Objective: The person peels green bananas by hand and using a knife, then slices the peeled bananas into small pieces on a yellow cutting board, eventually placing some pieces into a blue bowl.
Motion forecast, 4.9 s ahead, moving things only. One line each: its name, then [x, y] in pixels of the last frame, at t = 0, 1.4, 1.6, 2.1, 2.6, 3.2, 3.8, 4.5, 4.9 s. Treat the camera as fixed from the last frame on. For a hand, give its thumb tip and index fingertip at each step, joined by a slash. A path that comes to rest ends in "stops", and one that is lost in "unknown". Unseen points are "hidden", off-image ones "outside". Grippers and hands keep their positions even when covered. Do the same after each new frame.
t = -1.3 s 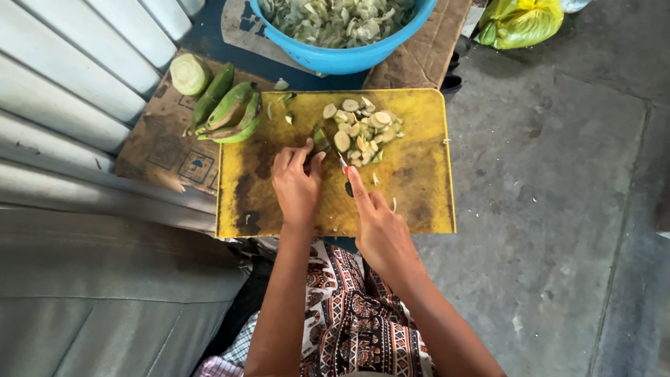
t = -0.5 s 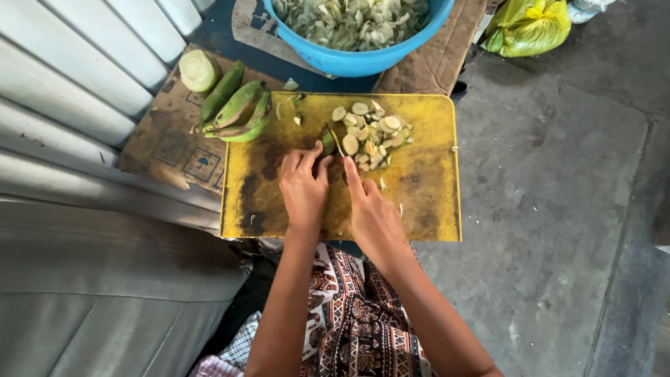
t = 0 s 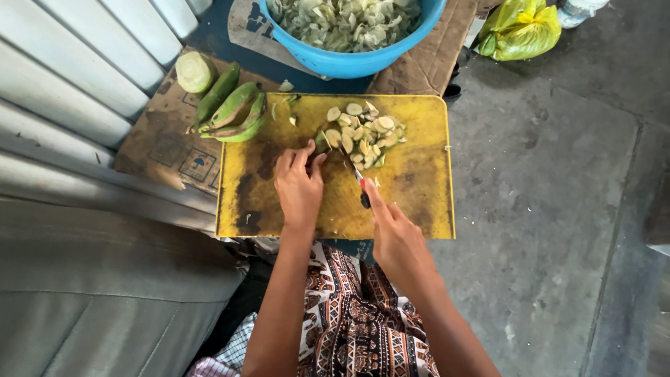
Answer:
red-handled knife: [362, 182] [336, 155] [347, 177] [349, 179] [345, 175] [342, 169] [345, 176] [349, 175] [343, 172]
right hand: [379, 222]/[373, 180] [354, 204]/[342, 151] [367, 225]/[350, 170] [369, 221]/[358, 176] [371, 226]/[350, 175] [359, 216]/[347, 166] [365, 219]/[351, 174] [369, 218]/[354, 172] [364, 216]/[349, 171]

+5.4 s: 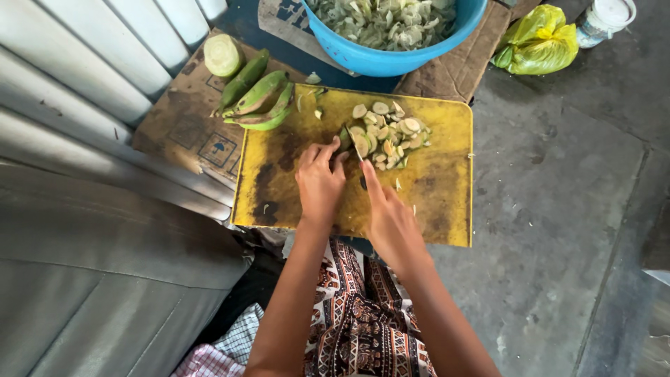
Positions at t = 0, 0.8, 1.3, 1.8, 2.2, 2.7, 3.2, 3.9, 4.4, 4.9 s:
red-handled knife: [363, 164] [365, 172] [364, 170] [369, 177] [357, 158] [370, 186] [366, 179] [354, 150] [366, 182] [395, 179]
right hand: [377, 216]/[369, 159] [382, 221]/[371, 168] [378, 215]/[371, 166] [382, 218]/[375, 174] [374, 209]/[366, 153] [386, 224]/[378, 181] [379, 220]/[373, 177] [373, 196]/[361, 146] [381, 228]/[375, 180] [401, 213]/[405, 172]

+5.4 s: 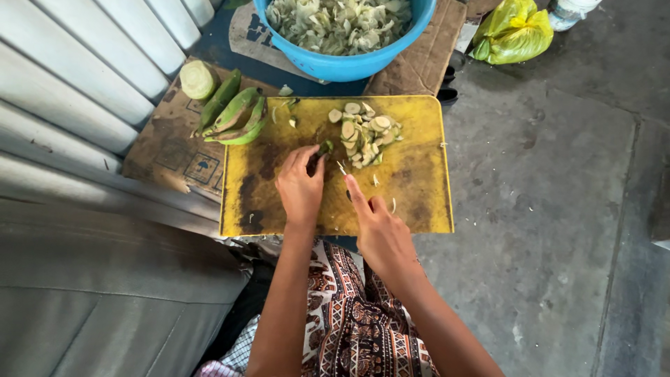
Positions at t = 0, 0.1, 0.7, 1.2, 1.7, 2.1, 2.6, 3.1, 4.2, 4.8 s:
red-handled knife: [347, 178] [343, 173] [358, 185] [335, 163] [354, 186] [340, 169] [358, 190] [346, 175] [345, 174] [357, 189]
right hand: [370, 223]/[351, 175] [364, 216]/[346, 170] [379, 226]/[365, 181] [356, 205]/[341, 161] [379, 226]/[361, 181] [362, 214]/[345, 165] [382, 223]/[366, 188] [369, 216]/[350, 171] [363, 211]/[351, 169] [377, 222]/[365, 183]

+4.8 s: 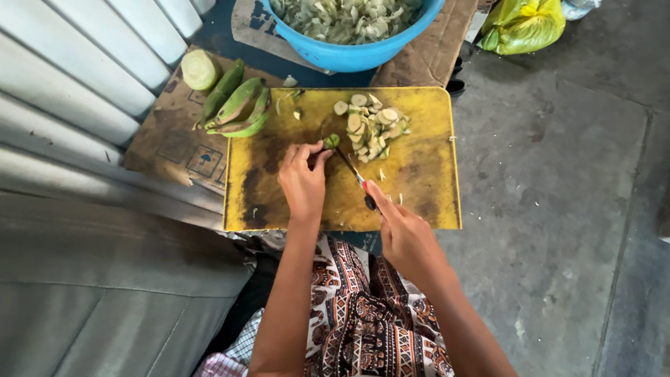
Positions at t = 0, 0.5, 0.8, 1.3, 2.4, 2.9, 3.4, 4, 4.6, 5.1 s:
red-handled knife: [364, 185] [346, 163] [359, 184] [359, 178] [364, 177] [358, 177] [352, 169] [367, 193] [425, 163] [424, 97]
green banana piece: [330, 142] [327, 142] [328, 142] [327, 143] [327, 143] [327, 144] [327, 144] [325, 144] [351, 160] hidden
left hand: [328, 150]/[318, 146] [325, 149]/[318, 145] [326, 149]/[317, 146] [325, 149]/[317, 145] [328, 150]/[317, 146] [324, 147]/[315, 143] [322, 148]/[316, 144] [324, 147]/[315, 146] [362, 171]/[346, 151] [345, 143]/[338, 129]
right hand: [384, 220]/[372, 179] [364, 204]/[353, 159] [373, 213]/[362, 175] [376, 212]/[366, 172] [379, 210]/[370, 170] [375, 210]/[366, 170] [373, 204]/[360, 161] [385, 224]/[375, 183] [433, 191]/[430, 154] [428, 136]/[444, 91]

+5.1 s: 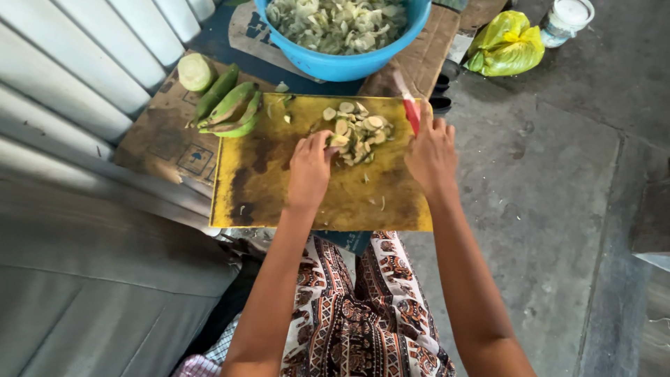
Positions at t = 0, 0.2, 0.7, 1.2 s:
left hand: [335, 147]/[329, 134] [342, 147]/[339, 138] [346, 145]/[341, 137] [353, 144]/[340, 140]
right hand: [414, 142]/[427, 101] [408, 148]/[418, 110] [366, 146]/[368, 127] [379, 143]/[370, 127]

